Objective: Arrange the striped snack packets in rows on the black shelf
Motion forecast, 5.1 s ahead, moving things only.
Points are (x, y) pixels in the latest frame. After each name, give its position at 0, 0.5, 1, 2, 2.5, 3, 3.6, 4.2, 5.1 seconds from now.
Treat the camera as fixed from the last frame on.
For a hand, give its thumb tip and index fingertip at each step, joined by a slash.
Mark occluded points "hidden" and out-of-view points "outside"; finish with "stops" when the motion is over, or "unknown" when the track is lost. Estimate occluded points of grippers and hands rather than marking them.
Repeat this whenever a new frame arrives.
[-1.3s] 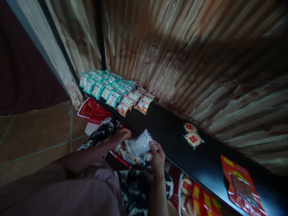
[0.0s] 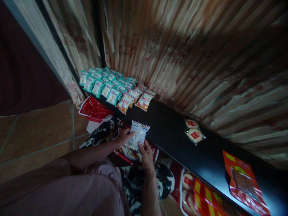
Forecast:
striped white and orange snack packet: (137, 136) (139, 135) (135, 128) (132, 121) (135, 121) (137, 120) (140, 114) (143, 112) (145, 105)
left hand: (136, 133)/(136, 134) (138, 136)/(138, 133) (133, 126)/(133, 126) (128, 122)/(129, 117) (127, 125)/(131, 121) (130, 123)/(131, 118) (133, 118)/(134, 111) (135, 118)/(137, 110) (138, 116)/(141, 108)
right hand: (139, 142)/(139, 137) (142, 141)/(142, 136) (138, 133)/(138, 130) (133, 125)/(137, 123) (130, 124)/(136, 123) unknown

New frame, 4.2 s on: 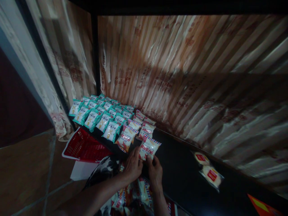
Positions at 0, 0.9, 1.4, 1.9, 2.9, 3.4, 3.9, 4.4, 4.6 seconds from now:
striped white and orange snack packet: (148, 150) (148, 140) (146, 139) (146, 138) (146, 138) (145, 138) (143, 140) stops
left hand: (140, 161)/(140, 148) (142, 156)/(144, 144) (141, 154)/(144, 143) (141, 155)/(142, 142) (141, 155)/(143, 143) (140, 155)/(144, 145) (140, 177)/(147, 167) (131, 194)/(135, 180) (129, 203)/(135, 186)
right hand: (149, 155)/(149, 155) (148, 146)/(149, 146) (146, 145)/(147, 144) (146, 144)/(150, 141) (145, 144)/(149, 142) (147, 147)/(152, 144) (148, 165)/(150, 159) (140, 197)/(139, 190) (139, 199)/(138, 193)

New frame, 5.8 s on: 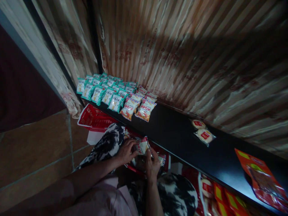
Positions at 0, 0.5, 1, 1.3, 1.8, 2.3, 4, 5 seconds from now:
striped white and orange snack packet: (142, 146) (145, 155) (144, 144) (143, 141) (142, 142) (142, 143) (137, 146) (144, 145)
left hand: (136, 152)/(138, 144) (140, 156)/(138, 153) (139, 145)/(137, 147) (139, 142)/(138, 144) (138, 142)/(136, 146) (137, 142)/(135, 140) (138, 140)/(139, 141) (145, 148)/(144, 141)

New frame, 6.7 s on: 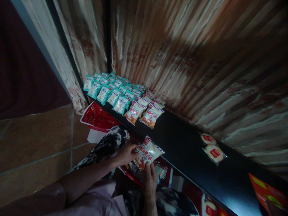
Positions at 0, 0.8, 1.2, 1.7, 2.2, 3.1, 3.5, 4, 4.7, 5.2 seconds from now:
striped white and orange snack packet: (148, 152) (151, 134) (154, 127) (153, 121) (152, 119) (153, 118) (151, 118) (152, 118) (148, 121) (148, 121)
left hand: (140, 155)/(141, 148) (138, 140)/(141, 132) (141, 140)/(145, 131) (141, 141)/(146, 130) (143, 134)/(147, 124) (147, 129)/(150, 120) (146, 129)/(150, 120) (147, 130)/(150, 120) (144, 151)/(151, 145) (133, 153)/(137, 146)
right hand: (148, 162)/(145, 159) (149, 141)/(147, 143) (152, 134)/(151, 136) (152, 128)/(151, 130) (151, 127)/(153, 126) (153, 123)/(157, 121) (151, 122)/(156, 120) (151, 125)/(159, 124) (151, 148)/(151, 144) (151, 160)/(150, 155)

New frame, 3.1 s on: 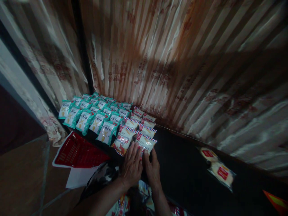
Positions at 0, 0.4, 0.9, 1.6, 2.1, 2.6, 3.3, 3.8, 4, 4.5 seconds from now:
striped white and orange snack packet: (145, 143) (143, 144) (144, 143) (140, 149) stops
left hand: (141, 162)/(142, 148) (139, 161)/(142, 148) (141, 163)/(142, 148) (142, 202)/(150, 187) (129, 202)/(133, 188) (127, 191)/(130, 186) outside outside outside (130, 197)/(125, 184)
right hand: (146, 152)/(151, 145) (144, 151)/(149, 144) (145, 155)/(153, 148) (151, 193)/(150, 183) (155, 209)/(152, 199) unknown

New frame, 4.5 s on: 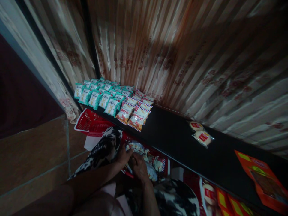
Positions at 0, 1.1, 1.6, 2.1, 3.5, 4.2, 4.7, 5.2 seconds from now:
striped white and orange snack packet: (132, 150) (136, 157) (136, 154) (139, 152) (146, 147) (152, 158) (149, 161) (144, 158)
left hand: (131, 150)/(127, 144) (134, 147)/(135, 145) (141, 148)/(135, 143) (140, 145)/(137, 140) (142, 152)/(141, 143) (147, 160)/(147, 151) (144, 162)/(145, 155) (141, 157)/(141, 154)
right hand: (133, 159)/(130, 153) (143, 155)/(139, 152) (142, 156)/(140, 151) (144, 155)/(141, 151) (145, 156)/(150, 150) (158, 161)/(154, 157) (156, 160)/(151, 159) unknown

